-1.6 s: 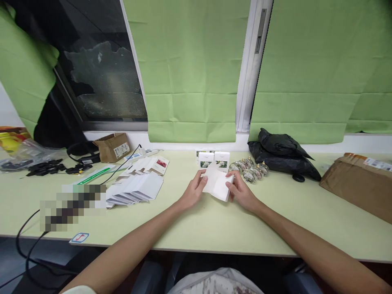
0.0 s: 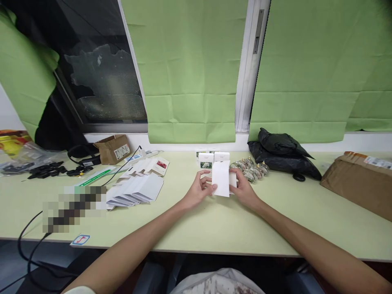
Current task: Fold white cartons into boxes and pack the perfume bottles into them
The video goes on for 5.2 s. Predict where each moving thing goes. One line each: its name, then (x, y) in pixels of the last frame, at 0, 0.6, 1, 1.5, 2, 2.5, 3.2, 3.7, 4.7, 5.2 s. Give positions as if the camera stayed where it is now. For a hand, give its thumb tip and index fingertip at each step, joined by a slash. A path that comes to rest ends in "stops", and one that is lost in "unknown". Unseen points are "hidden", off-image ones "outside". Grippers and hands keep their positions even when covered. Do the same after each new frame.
white cardboard insert: (221, 178) (216, 177) (219, 180) (218, 184) (220, 183) (222, 179) (218, 186) (228, 174) (223, 179) (222, 180)
white perfume box with flower picture: (206, 163) (206, 163) (206, 163) (206, 163) (206, 163) (206, 163) (207, 169) (205, 172) (212, 176) (214, 177)
left hand: (216, 185)/(211, 174) (215, 184)/(211, 176) (218, 189)/(216, 179) (221, 195)/(217, 181) (220, 192)/(218, 180) (200, 171)/(194, 166) (206, 177)/(204, 170) (193, 173)/(199, 166) (203, 179)/(209, 171) (203, 179)/(209, 171)
right hand: (226, 185)/(227, 173) (229, 180)/(228, 166) (225, 184)/(225, 182) (223, 188)/(221, 180) (224, 184)/(222, 181) (227, 179)/(225, 174) (223, 186)/(219, 179) (232, 180)/(231, 179) (232, 182)/(228, 182) (231, 183)/(226, 181)

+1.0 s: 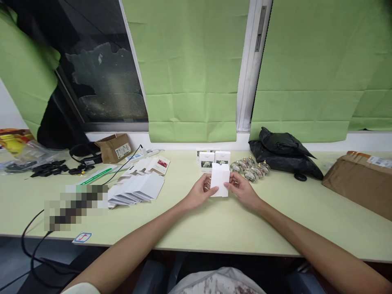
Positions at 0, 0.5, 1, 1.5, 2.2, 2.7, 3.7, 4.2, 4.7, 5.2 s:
white cardboard insert: (220, 180) (219, 183) (221, 183) (223, 178) (219, 185) (229, 173) (224, 178) (223, 179) (220, 183) (220, 183)
white perfume box with flower picture: (206, 163) (206, 163) (206, 163) (206, 163) (207, 168) (206, 171) (213, 175) (215, 176) (213, 177) (216, 180)
left hand: (219, 189)/(216, 178) (221, 194)/(217, 180) (221, 191)/(219, 179) (201, 170)/(195, 165) (207, 176)/(205, 169) (193, 172)/(199, 166) (203, 178)/(210, 171) (203, 178)/(210, 170) (202, 179)/(209, 172) (206, 182)/(213, 175)
right hand: (226, 183)/(226, 181) (223, 188)/(222, 180) (225, 183)/(222, 180) (227, 178)/(225, 173) (224, 185)/(220, 179) (233, 179)/(232, 178) (232, 181)/(229, 181) (231, 182)/(227, 181) (231, 187)/(224, 184) (230, 183)/(223, 179)

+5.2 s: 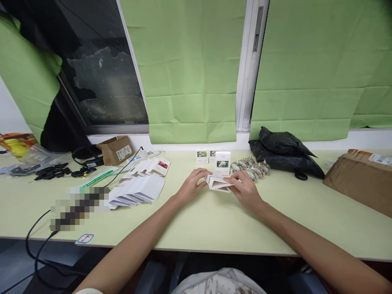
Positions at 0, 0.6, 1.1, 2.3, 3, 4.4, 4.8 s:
white cardboard insert: (220, 184) (221, 186) (220, 186) (222, 185) (224, 192) (220, 191) (218, 191)
white perfume box with flower picture: (211, 180) (212, 183) (212, 182) (213, 184) (213, 189) (212, 186) (213, 186)
left hand: (206, 182)/(213, 175) (208, 185)/(216, 177) (207, 183)/(213, 176) (211, 188)/(212, 181) (218, 207)/(216, 181) (213, 196)/(216, 178) (212, 190)/(215, 179)
right hand: (230, 183)/(223, 179) (230, 186)/(223, 185) (227, 186)/(222, 185) (229, 186)/(222, 183) (225, 193)/(218, 187) (230, 189)/(224, 186) (229, 191)/(222, 188)

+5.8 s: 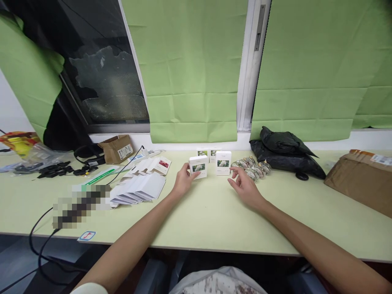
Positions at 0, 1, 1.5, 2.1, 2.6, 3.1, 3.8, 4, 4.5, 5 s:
white perfume box with flower picture: (224, 163) (224, 163) (224, 163) (220, 163) (220, 163) (222, 169) (218, 187) (218, 187) (217, 182) (214, 183)
left hand: (199, 172)/(194, 168) (196, 171)/(194, 161) (212, 179)/(212, 175) (216, 186)/(218, 176) (217, 183)/(218, 174) (217, 183)/(210, 166) (208, 184)/(214, 178) (208, 184)/(214, 178) stops
right hand: (231, 180)/(230, 170) (232, 177)/(230, 167) (227, 180)/(225, 171) (227, 181)/(223, 175) (227, 180)/(222, 174) (228, 180)/(224, 177) stops

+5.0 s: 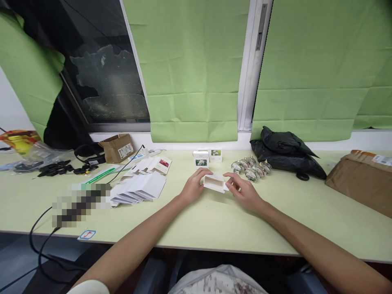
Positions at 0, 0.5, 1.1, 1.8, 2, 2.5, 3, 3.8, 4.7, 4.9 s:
white perfume box with flower picture: (215, 183) (218, 177) (224, 174) (228, 170) (228, 169) (227, 165) stops
white cardboard insert: (154, 185) (154, 185) (154, 185) (181, 193) (191, 198) (204, 185) (214, 186) (215, 183) (217, 179) (217, 178)
left hand: (205, 183)/(214, 175) (212, 181)/(211, 172) (202, 175)/(202, 169) (178, 198)/(177, 189) (191, 198)/(187, 187) (205, 176)/(203, 171) (205, 174)/(210, 173) (203, 170)/(207, 172) (211, 179)/(209, 167) (217, 187)/(216, 177)
right hand: (228, 184)/(224, 177) (232, 180)/(226, 171) (229, 180)/(229, 179) (230, 178)/(230, 177) (229, 181)/(231, 178) (222, 189)/(227, 195) (225, 186)/(227, 193) (225, 195)/(222, 180) (227, 186)/(225, 180) (228, 185)/(226, 175)

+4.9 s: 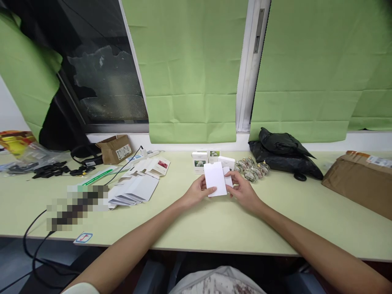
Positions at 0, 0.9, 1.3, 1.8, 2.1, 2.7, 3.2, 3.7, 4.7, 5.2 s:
white perfume box with flower picture: (227, 164) (227, 164) (227, 164) (227, 164) (227, 164) (227, 164) (227, 164) (227, 164) (212, 180) (211, 179)
white cardboard insert: (216, 179) (218, 182) (219, 185) (219, 184) (219, 185) (242, 166) (239, 167) (238, 168) (238, 167) (229, 175)
left hand: (216, 188)/(215, 178) (218, 193)/(216, 182) (219, 193)/(218, 182) (220, 194)/(218, 182) (220, 194)/(218, 182) (213, 180)/(214, 174) (214, 182)/(212, 169) (213, 183)/(213, 169) (204, 180)/(210, 174) (205, 182)/(210, 174)
right hand: (227, 186)/(225, 176) (224, 187)/(224, 186) (223, 187)/(222, 183) (223, 187)/(220, 182) (223, 186)/(221, 181) (244, 169)/(244, 167) (241, 169)/(241, 168) (241, 170)/(239, 167) (241, 172)/(241, 168) (233, 178)/(232, 175)

